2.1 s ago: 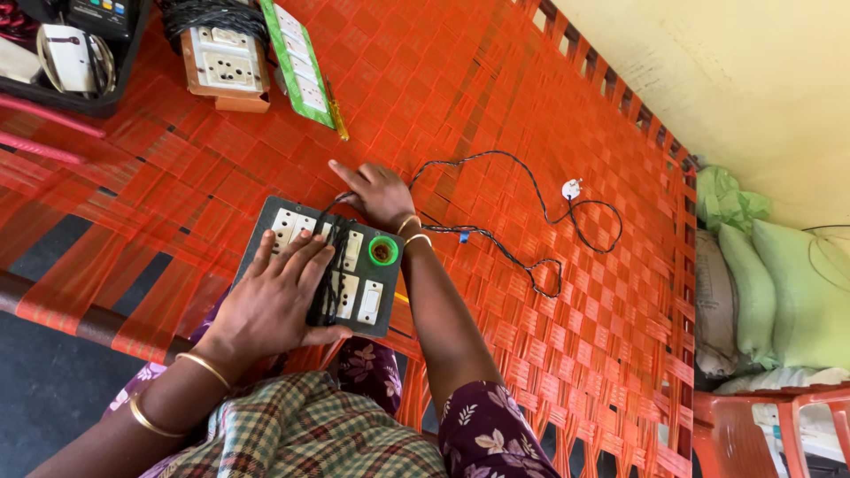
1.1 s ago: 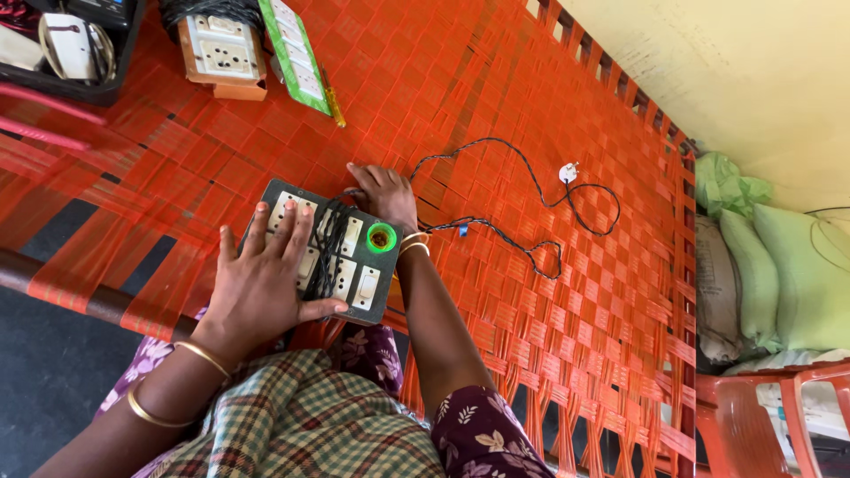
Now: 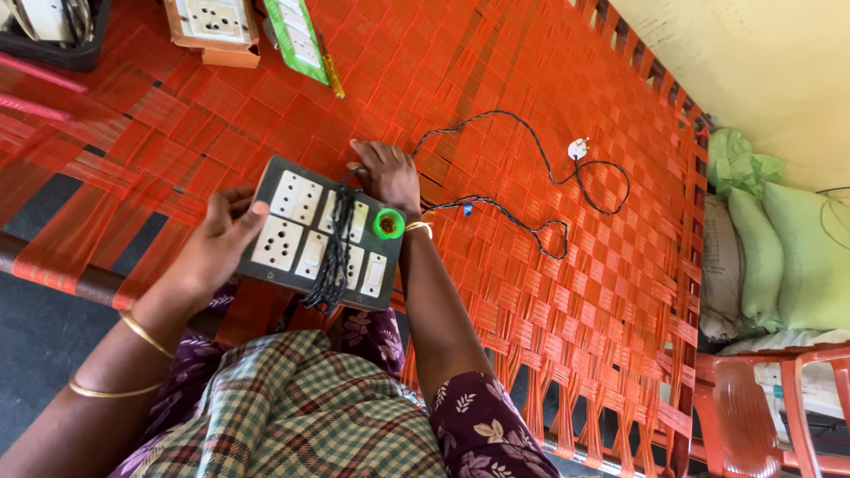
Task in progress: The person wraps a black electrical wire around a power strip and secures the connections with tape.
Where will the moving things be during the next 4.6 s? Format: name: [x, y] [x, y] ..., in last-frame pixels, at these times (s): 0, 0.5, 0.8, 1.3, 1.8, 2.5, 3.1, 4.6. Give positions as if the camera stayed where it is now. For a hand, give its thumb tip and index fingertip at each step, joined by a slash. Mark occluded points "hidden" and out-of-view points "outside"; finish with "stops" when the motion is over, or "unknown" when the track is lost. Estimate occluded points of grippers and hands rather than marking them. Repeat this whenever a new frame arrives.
dark grey power strip with white sockets and green bulb holder: [324, 235] [307, 220] [310, 221] [320, 230] [319, 250] [271, 276] [243, 147] [256, 177]
black twisted wire with white plug: [491, 203] [487, 202] [489, 206] [493, 211] [491, 206] [464, 245] [448, 277] [480, 295]
left hand: [263, 204]/[252, 191] [361, 316]/[365, 246] [349, 296]/[344, 220] [276, 205]/[245, 196] [271, 217]/[262, 212] [155, 234]/[204, 191] [146, 136]/[172, 136] [335, 264]/[337, 255]
right hand: [350, 165]/[356, 141] [346, 166]/[353, 142] [349, 167]/[353, 143] [352, 172]/[357, 148] [342, 167]/[348, 142] [290, 191]/[291, 175] [317, 271]/[308, 258] [360, 270]/[357, 261]

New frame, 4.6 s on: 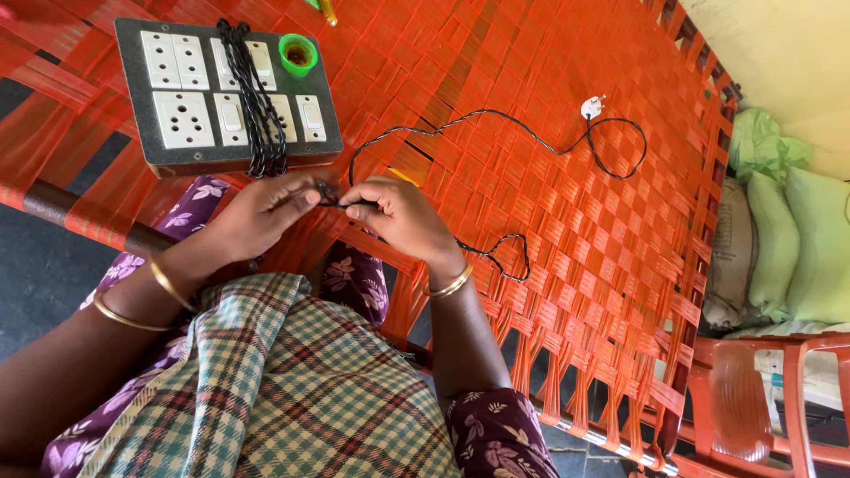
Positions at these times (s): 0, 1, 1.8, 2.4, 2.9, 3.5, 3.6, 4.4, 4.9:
dark grey power strip with white sockets and green bulb holder: [228, 96] [228, 96] [228, 96] [228, 96] [249, 104] [273, 112] [276, 116] [287, 172] [291, 169]
black twisted wire with white plug: [471, 250] [406, 237] [488, 285] [470, 328] [473, 338] [456, 332] [454, 330] [487, 136] [486, 128]
left hand: [319, 204]/[324, 197] [324, 235]/[344, 189] [317, 224]/[307, 214] [215, 134]/[209, 126] [175, 91]/[146, 121] [231, 117]/[192, 95] [234, 129]/[196, 97] [245, 176]/[231, 122] [248, 174]/[235, 128]
right hand: [346, 213]/[344, 204] [364, 257]/[369, 249] [389, 263]/[387, 263] [369, 306]/[370, 278] [363, 317]/[358, 294] [319, 349]/[319, 323] [316, 353]/[316, 329] [341, 153]/[360, 133] [375, 134]/[368, 120]

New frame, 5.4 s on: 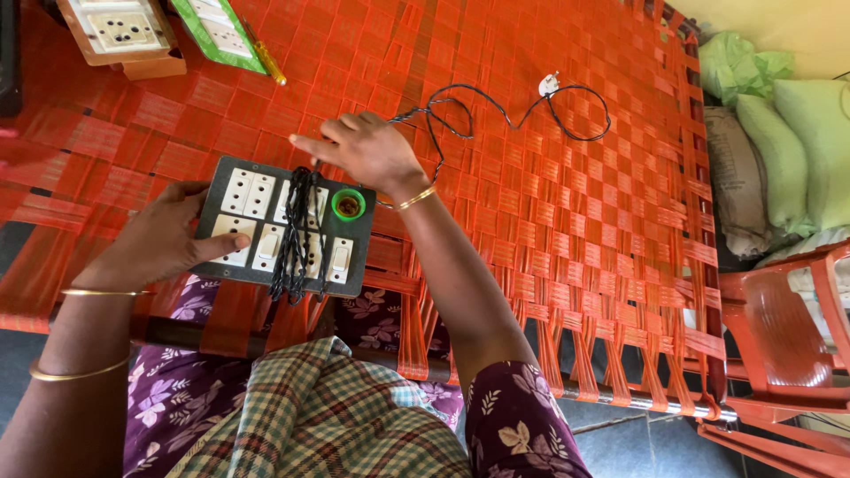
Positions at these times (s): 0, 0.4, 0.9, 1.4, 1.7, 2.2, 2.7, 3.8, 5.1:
dark grey power strip with white sockets and green bulb holder: [284, 227] [281, 223] [274, 213] [277, 201] [280, 168] [296, 164] [274, 153] [286, 151] [290, 137]
black twisted wire with white plug: [430, 110] [442, 108] [440, 117] [441, 124] [429, 149] [445, 202] [467, 252] [447, 185] [483, 164]
left hand: [245, 244]/[217, 195] [241, 243]/[214, 201] [326, 298]/[326, 229] [341, 272]/[345, 213] [351, 211]/[337, 149] [366, 207]/[368, 153] [343, 207]/[356, 155] [349, 197]/[373, 163] [353, 180]/[373, 151]
right hand: [327, 139]/[293, 132] [361, 157]/[335, 146] [345, 181]/[335, 145] [358, 176]/[353, 143] [357, 193]/[365, 165] [400, 278]/[382, 251] [557, 358]/[530, 339] [335, 266]/[367, 192] [360, 120]/[355, 96]

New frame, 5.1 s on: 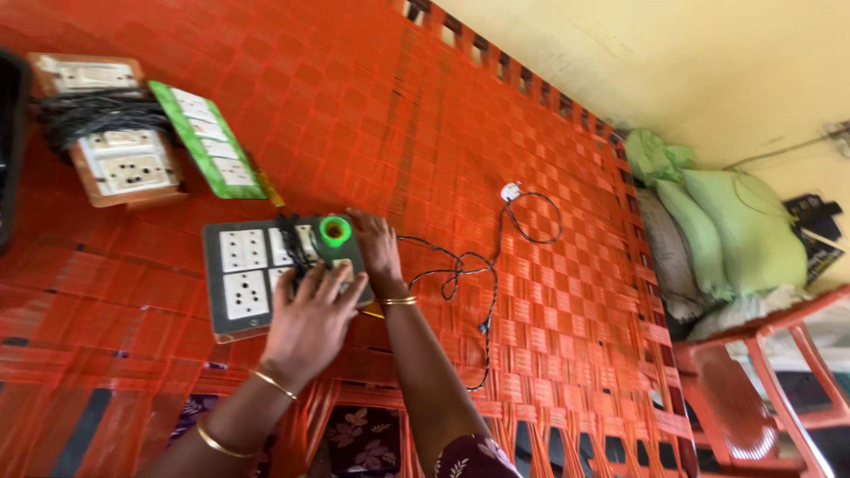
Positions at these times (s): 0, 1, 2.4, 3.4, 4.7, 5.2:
dark grey power strip with white sockets and green bulb holder: [286, 272] [270, 285] [279, 279] [252, 292] stops
black twisted wire with white plug: [458, 270] [445, 297] [428, 349] [426, 348] [435, 347] [437, 334]
left hand: [346, 305]/[363, 276] [321, 306]/[341, 267] [337, 304]/[351, 266] [343, 335]/[355, 318] [322, 366]/[338, 339] [343, 358]/[331, 351]
right hand: [343, 239]/[338, 218] [344, 290]/[343, 269] [349, 369]/[345, 338] [348, 394]/[336, 385] [370, 350]/[379, 342] [471, 332]/[478, 323]

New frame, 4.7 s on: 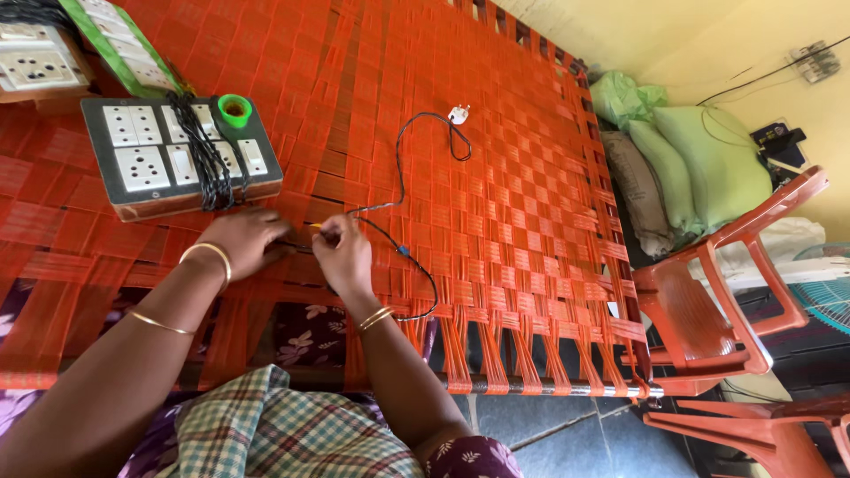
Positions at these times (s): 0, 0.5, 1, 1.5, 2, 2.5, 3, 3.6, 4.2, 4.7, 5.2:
black twisted wire with white plug: [385, 235] [383, 215] [426, 237] [327, 209] [347, 193] [354, 200] [342, 204] [325, 206] [342, 205] [328, 215] [315, 219]
left hand: [271, 252]/[287, 229] [289, 239]/[278, 235] [286, 239]/[274, 235] [289, 235]/[279, 231] [286, 233]/[276, 224] [288, 235]/[281, 227] [290, 223]/[293, 203] [284, 229]/[285, 213] [323, 233]/[313, 205] [583, 439]/[561, 404] [567, 454]/[558, 442]
right hand: [318, 234]/[327, 228] [414, 211]/[422, 202] [475, 239]/[480, 224] [341, 245]/[338, 239] [329, 231]/[338, 222] [337, 221]/[341, 217] [327, 228]/[323, 202] [312, 237]/[306, 225] [325, 235]/[321, 227] [337, 227]/[334, 221] [331, 232]/[327, 225]

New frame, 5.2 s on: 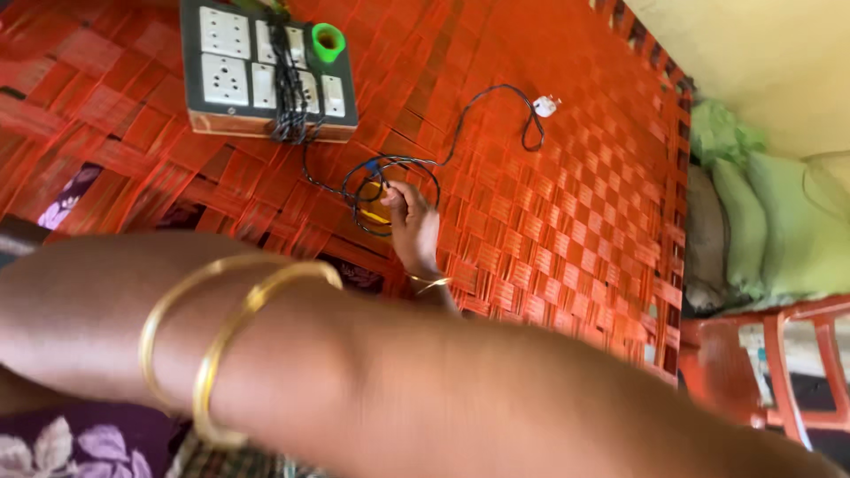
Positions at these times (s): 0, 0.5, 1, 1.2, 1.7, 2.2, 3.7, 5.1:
black twisted wire with white plug: [385, 175] [393, 168] [399, 173] [410, 169] [420, 172] [413, 164] [433, 186] [498, 251]
left hand: outside [303, 200]/[312, 196] [287, 132]/[302, 120] [332, 125]/[355, 111] [390, 194]/[392, 183] [372, 198]/[374, 204] [387, 209]/[387, 220] [375, 171]/[377, 182]
right hand: [396, 193]/[395, 186] [403, 185]/[401, 178] [408, 191]/[407, 180] [422, 194]/[416, 182] [417, 196]/[414, 185] [415, 190]/[415, 179] [461, 225]/[471, 194] [604, 303]/[601, 277]

